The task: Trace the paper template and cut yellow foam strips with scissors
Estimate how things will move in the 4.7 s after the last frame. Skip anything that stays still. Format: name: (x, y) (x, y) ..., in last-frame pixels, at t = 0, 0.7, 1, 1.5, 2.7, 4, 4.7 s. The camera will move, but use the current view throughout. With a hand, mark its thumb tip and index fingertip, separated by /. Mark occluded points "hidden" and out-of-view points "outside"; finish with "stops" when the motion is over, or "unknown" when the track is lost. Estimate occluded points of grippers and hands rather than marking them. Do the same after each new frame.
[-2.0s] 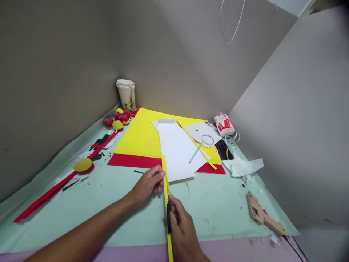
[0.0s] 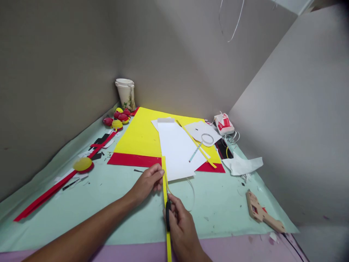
thin yellow-white foam offcut: (194, 195) (195, 196) (195, 197) (195, 198) (197, 198) (200, 199) (201, 198)

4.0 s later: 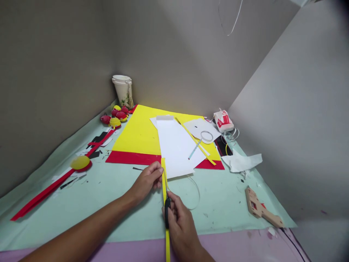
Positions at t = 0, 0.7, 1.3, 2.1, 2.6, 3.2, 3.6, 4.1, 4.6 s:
thin yellow-white foam offcut: (199, 196) (200, 195) (200, 196) (202, 195) (202, 194) (203, 192) stops

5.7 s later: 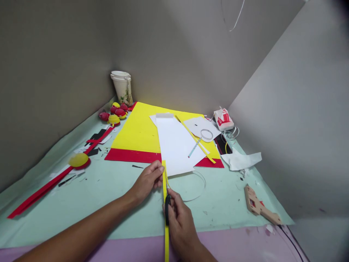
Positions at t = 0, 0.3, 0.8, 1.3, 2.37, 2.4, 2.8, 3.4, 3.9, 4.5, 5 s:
black-handled scissors: (167, 196) (168, 196) (167, 197) (167, 196) (168, 196) (168, 196) (168, 196) (168, 195) (174, 190) (179, 191) (185, 189)
long yellow foam strip: (165, 199) (165, 199) (165, 200) (165, 201) (165, 203) (165, 203) (166, 205) (166, 205) (163, 206) (165, 178) (163, 169)
thin yellow-white foam offcut: (204, 189) (204, 189) (204, 189) (205, 189) (205, 189) (205, 189) (205, 189) (206, 189) (185, 194) stops
left hand: (166, 167)/(161, 176) (166, 167)/(161, 176) (165, 167)/(160, 175) (166, 168)/(161, 177) (166, 168)/(161, 176) (166, 168)/(161, 176) (166, 169)/(161, 177) (168, 170)/(162, 177) (160, 159)/(158, 166) (152, 130)/(150, 132) (140, 127)/(139, 128)
right hand: (168, 205)/(165, 190) (168, 205)/(165, 191) (166, 207)/(164, 192) (168, 205)/(165, 190) (168, 205)/(165, 190) (168, 205)/(165, 190) (168, 204)/(165, 190) (169, 202)/(165, 191) (173, 198)/(171, 186) (166, 213)/(176, 187) (178, 201)/(181, 187)

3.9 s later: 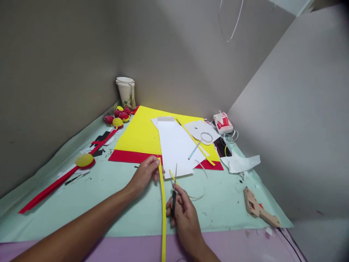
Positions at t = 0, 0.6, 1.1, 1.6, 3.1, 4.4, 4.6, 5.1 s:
black-handled scissors: (174, 190) (179, 191) (185, 190) (198, 182) (211, 181) (219, 175) (210, 176) (221, 174)
long yellow foam strip: (164, 205) (166, 178) (164, 170) (171, 166) (171, 175) (184, 168) (188, 176) (188, 177)
thin yellow-white foam offcut: (200, 198) (200, 198) (200, 198) (200, 198) (200, 198) (201, 165) (201, 175) (205, 185)
left hand: (162, 160)/(159, 167) (154, 132)/(152, 135) (143, 129)/(142, 131) (142, 131)/(140, 130) (168, 141)/(166, 144) (195, 177)/(191, 179) (200, 187)/(195, 189) (199, 187)/(196, 186)
right hand: (174, 197)/(172, 186) (166, 212)/(176, 188) (179, 201)/(181, 188) (195, 189)/(195, 182) (210, 195)/(206, 180) (214, 182)/(215, 174) (208, 184)/(209, 175) (216, 180)/(218, 172)

